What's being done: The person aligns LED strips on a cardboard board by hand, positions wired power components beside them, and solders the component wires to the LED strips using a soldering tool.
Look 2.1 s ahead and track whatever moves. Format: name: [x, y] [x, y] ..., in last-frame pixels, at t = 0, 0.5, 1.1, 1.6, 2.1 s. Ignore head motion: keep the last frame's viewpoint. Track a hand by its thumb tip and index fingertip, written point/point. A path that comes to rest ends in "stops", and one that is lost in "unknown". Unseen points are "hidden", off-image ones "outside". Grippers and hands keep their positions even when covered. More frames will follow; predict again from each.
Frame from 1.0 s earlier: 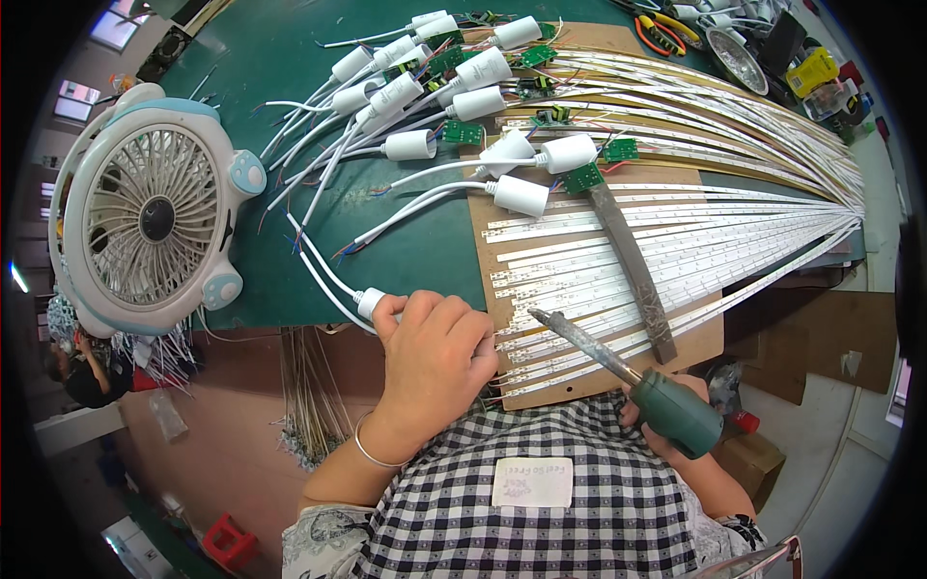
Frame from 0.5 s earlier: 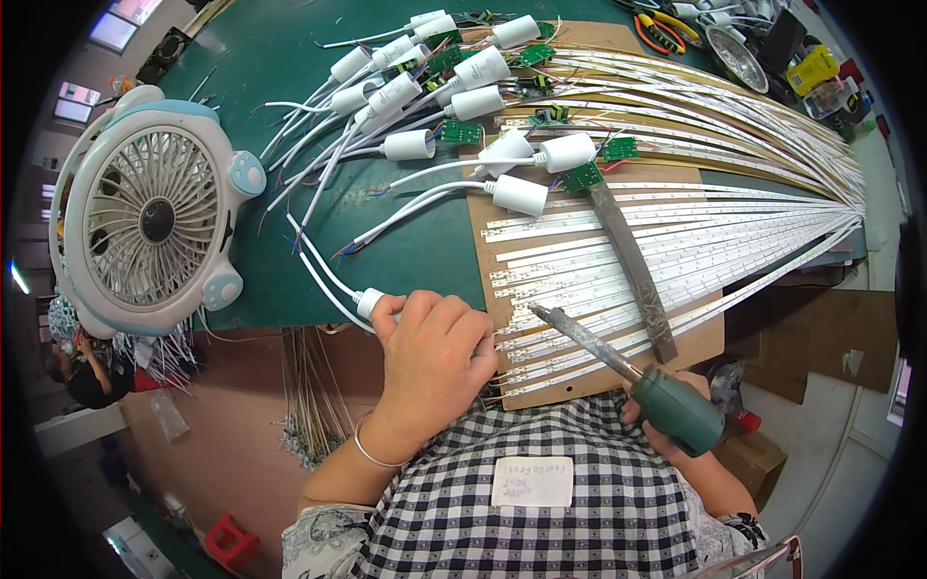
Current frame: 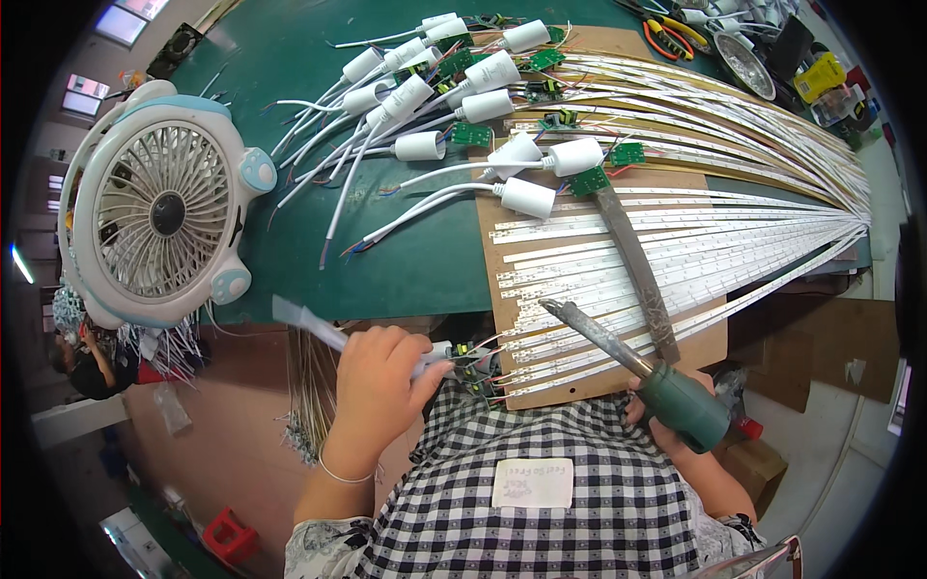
green soldering gun: [676, 401] [723, 391] [731, 376] [728, 370] [647, 332]
white end cap with cable and driver board: [529, 198] [524, 200] [444, 240] [444, 260] [463, 378]
left hand: [438, 364]/[421, 351] [516, 238]/[513, 204] [460, 270]/[453, 217] [493, 262]/[493, 251] [518, 402]/[521, 391]
right hand: [640, 412]/[637, 400] [696, 416]/[671, 368] [707, 402]/[680, 357] [707, 395]/[677, 351] [601, 388]/[594, 368]

